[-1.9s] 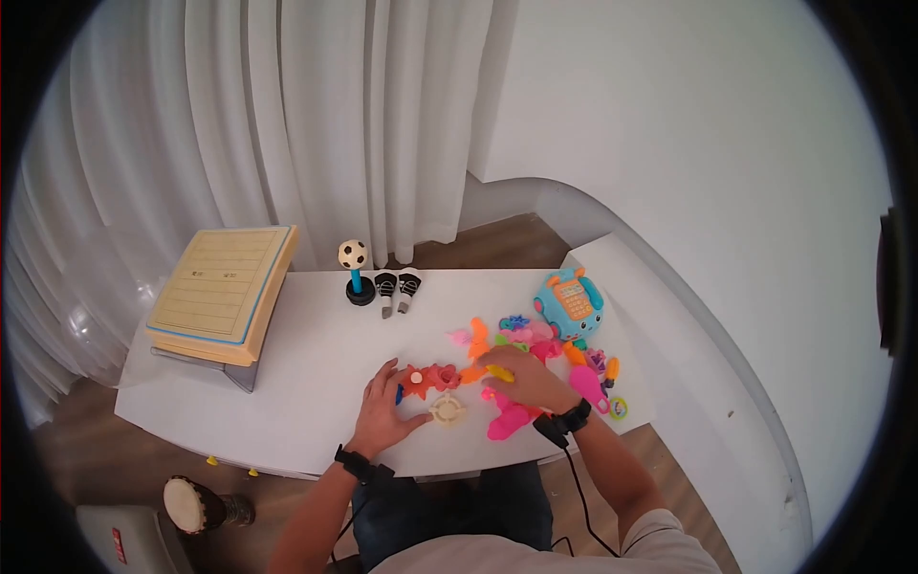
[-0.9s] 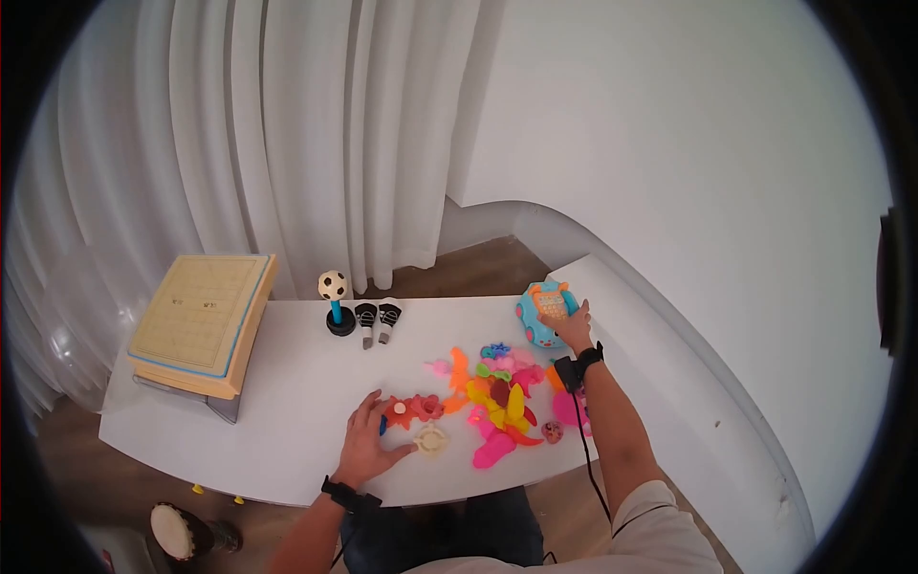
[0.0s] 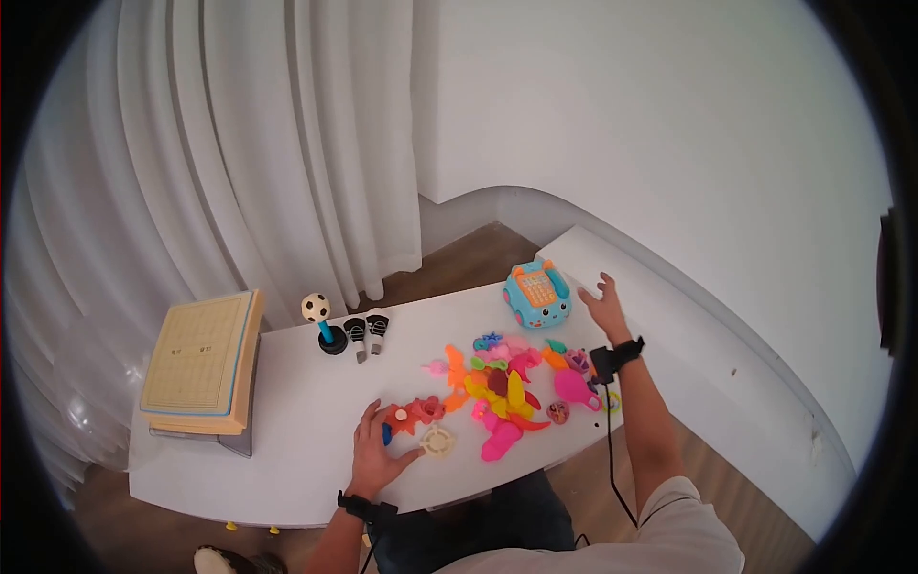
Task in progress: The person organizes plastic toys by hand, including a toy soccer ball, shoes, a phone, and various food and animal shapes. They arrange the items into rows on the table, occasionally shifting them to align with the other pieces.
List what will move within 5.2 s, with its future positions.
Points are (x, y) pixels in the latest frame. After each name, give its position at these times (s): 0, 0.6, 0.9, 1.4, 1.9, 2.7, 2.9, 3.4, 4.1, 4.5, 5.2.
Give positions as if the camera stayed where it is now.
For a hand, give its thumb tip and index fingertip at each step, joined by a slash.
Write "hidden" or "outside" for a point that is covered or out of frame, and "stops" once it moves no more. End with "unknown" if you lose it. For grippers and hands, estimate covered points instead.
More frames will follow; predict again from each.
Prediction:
red-orange toy starfish: (402, 418) (402, 418) (402, 418) (402, 418) (436, 416) stops
coral red plastic toy: (427, 409) (427, 409) (427, 409) (427, 409) (433, 396) stops
cream plastic wheel: (438, 441) (438, 441) (438, 441) (438, 441) (459, 438) (471, 436) stops
flat oval magenta toy: (572, 387) (554, 388) (527, 391) (527, 388) (540, 381) stops
left hand: (421, 453)/(393, 411) (421, 452)/(393, 412) (421, 452)/(393, 411) (420, 452)/(393, 408) (467, 461)/(437, 408) (344, 356)/(303, 330) (345, 350)/(302, 326) (332, 346)/(289, 328) (364, 342)/(351, 348) (353, 344)/(344, 351) (379, 347)/(369, 349)
right hand: (578, 288)/(601, 273) (569, 380)/(575, 358) (538, 384)/(542, 359) (512, 433)/(519, 398) (527, 423)/(533, 393) (556, 410)/(559, 389) stops

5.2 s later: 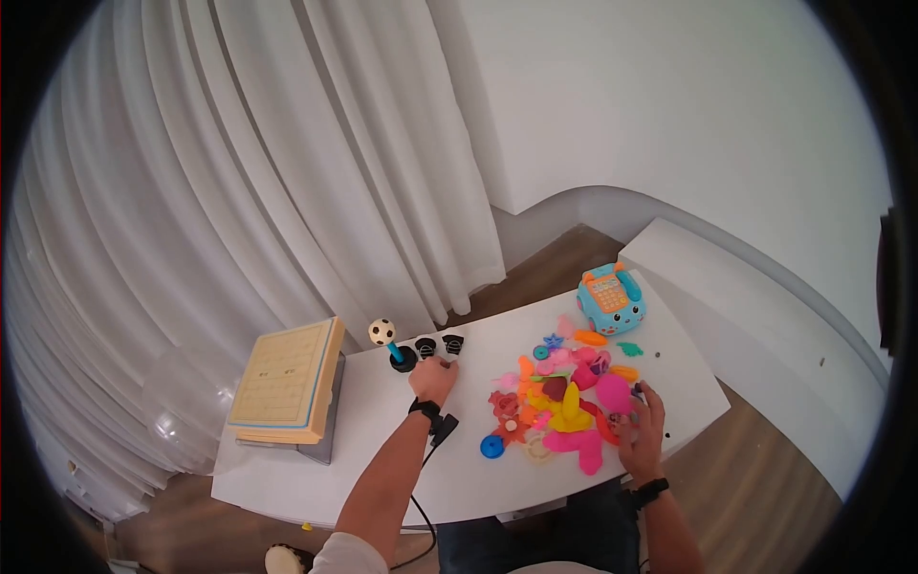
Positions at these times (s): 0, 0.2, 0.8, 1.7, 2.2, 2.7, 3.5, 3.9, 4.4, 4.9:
pale pink toy fish: (565, 326) (565, 326) (565, 326) (565, 326) (565, 326) (565, 326) (503, 320) (477, 347) (474, 348) (462, 352)
round blue plastic toy: (492, 446) (492, 446) (492, 446) (490, 445) (488, 445) (488, 445) (489, 445) (490, 445) (490, 444) (471, 435)
left hand: (455, 363)/(446, 366) (450, 366)/(441, 369) (493, 456)/(466, 418) (497, 455)/(481, 435) (494, 454)/(479, 434) (494, 453)/(480, 434) (495, 455)/(481, 435) (494, 454)/(479, 435) (495, 455)/(480, 436) (480, 447)/(458, 425)
right hand: (627, 421)/(632, 402) (626, 421)/(632, 402) (630, 417)/(633, 399) (515, 340)/(516, 326) (443, 356)/(452, 332) (456, 341)/(464, 316) (500, 306)/(506, 304) (484, 345)/(495, 332) (471, 353)/(473, 332) (473, 452)/(452, 427)

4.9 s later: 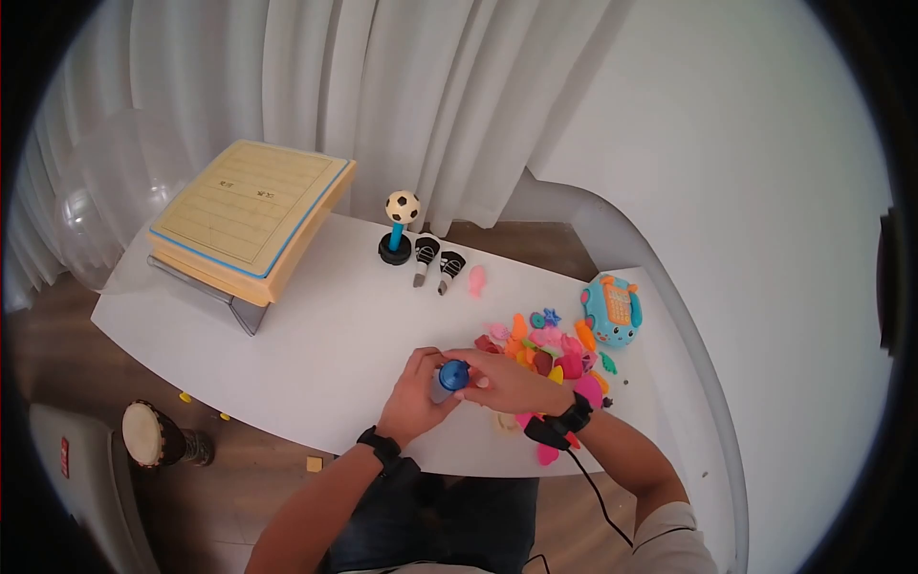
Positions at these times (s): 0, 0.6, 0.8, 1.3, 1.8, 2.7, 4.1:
round blue plastic toy: (453, 375) (501, 283) stops
small blue toy star: (551, 317) (551, 317) (551, 317) (551, 317) (551, 317) (550, 314) (516, 288)
right hand: (459, 398)/(444, 359) (506, 277)/(505, 267) (503, 284)/(510, 268) (479, 286)/(490, 259) (521, 276)/(520, 258) (552, 322)/(545, 309) (501, 297)/(509, 266)

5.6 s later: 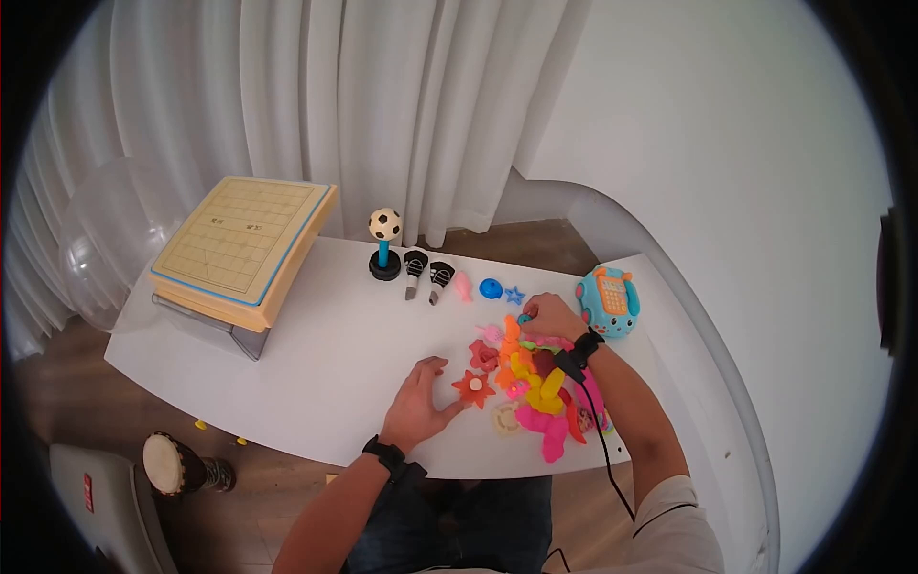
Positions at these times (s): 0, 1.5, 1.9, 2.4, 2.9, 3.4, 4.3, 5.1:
small teal and purple toy: (525, 319) (536, 293) stops
red-orange toy starfish: (473, 387) (473, 387) (473, 387) (473, 387) (473, 387) (466, 403) (560, 297) (560, 297)
left hand: (467, 403)/(444, 364) (467, 402)/(444, 364) (466, 402)/(443, 364) (467, 402)/(445, 364) (466, 415)/(461, 380) (456, 439)/(446, 373) (452, 426)/(441, 377) (487, 346)/(483, 338)
right hand: (524, 325)/(526, 310) (539, 303)/(537, 285) (535, 291)/(538, 277) (496, 342)/(486, 333) (489, 387)/(475, 376) (475, 408)/(469, 398) (587, 291)/(586, 278) (642, 412)/(643, 403)

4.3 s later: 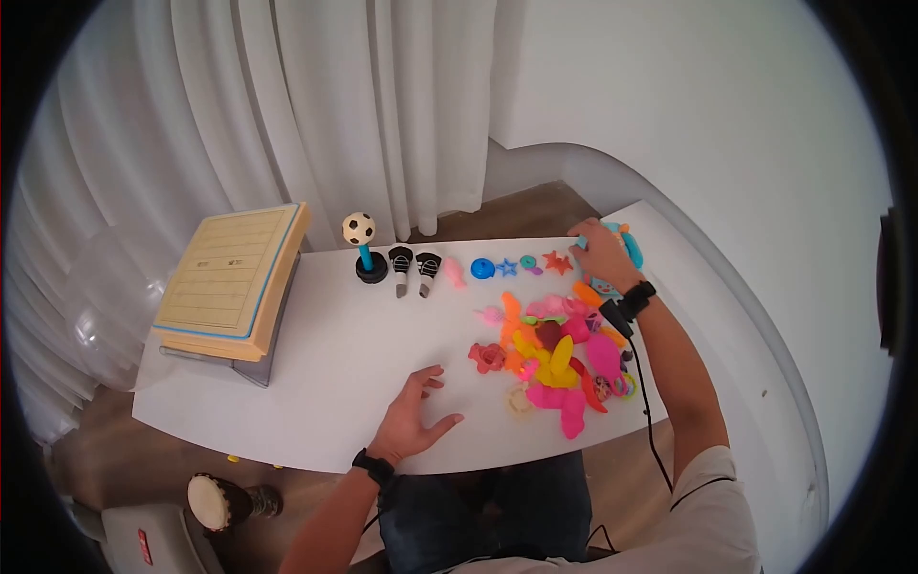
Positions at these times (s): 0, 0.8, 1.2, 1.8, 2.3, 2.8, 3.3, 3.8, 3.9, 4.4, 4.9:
orange toy carrot: (587, 294) (587, 294) (587, 294) (584, 273) (419, 377) (346, 363) (351, 313) stops
yellow toy corn: (561, 354) (561, 354) (561, 354) (561, 354) (561, 356) (481, 330) (372, 324) stops
left hand: (458, 417)/(438, 369) (479, 328)/(475, 321) (565, 284)/(572, 273) (570, 275)/(583, 262) (394, 369)/(416, 360) (340, 367)/(355, 341) (355, 329)/(342, 298) (356, 332)/(331, 299) (356, 333)/(330, 298) (355, 332)/(342, 303) (355, 333)/(342, 306)
right hand: (577, 250)/(574, 237) (661, 366)/(661, 356) (660, 370)/(663, 358) (655, 370)/(658, 358) (578, 366)/(564, 355) (477, 347)/(478, 317) (360, 325)/(372, 307) (363, 317)/(378, 299) stops

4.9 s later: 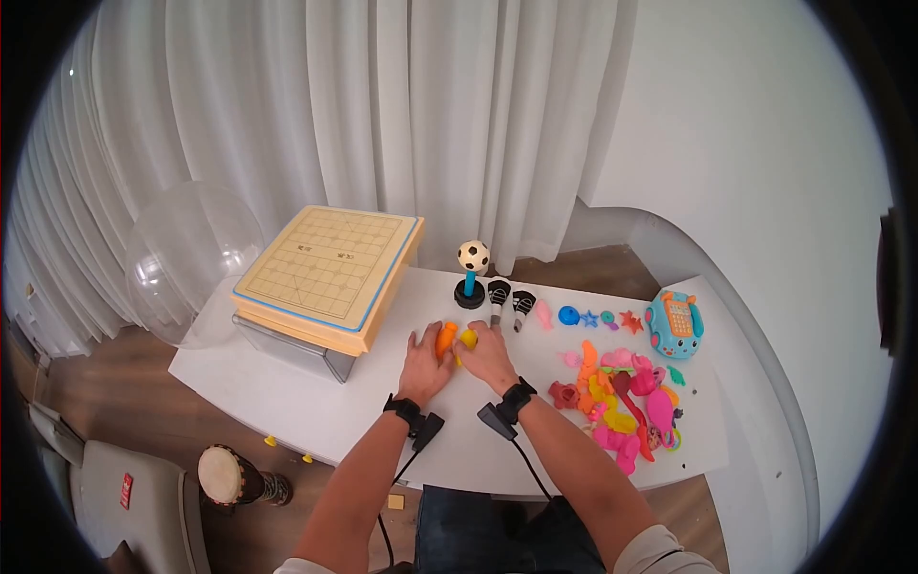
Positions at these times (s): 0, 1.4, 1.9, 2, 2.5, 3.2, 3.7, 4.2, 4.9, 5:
small round pink toy with a stem: (571, 358) (571, 358) (571, 358) (571, 358) (571, 358) (571, 358) (572, 357) (564, 355) (499, 358) (501, 358)
left hand: (449, 352)/(440, 324) (445, 351)/(430, 318) (464, 360)/(449, 333) (466, 363)/(452, 338) (471, 369)/(456, 337) (432, 335)/(417, 313) (430, 333)/(421, 323) (450, 337)/(433, 329) stops
right hand: (454, 341)/(470, 324) (649, 399)/(663, 379) (653, 419)/(667, 397) (653, 421)/(668, 401) (640, 423)/(653, 403) (613, 421)/(627, 394) (586, 362)/(581, 349) (573, 362)/(561, 352) (502, 351)/(514, 341) (512, 350)/(521, 343)

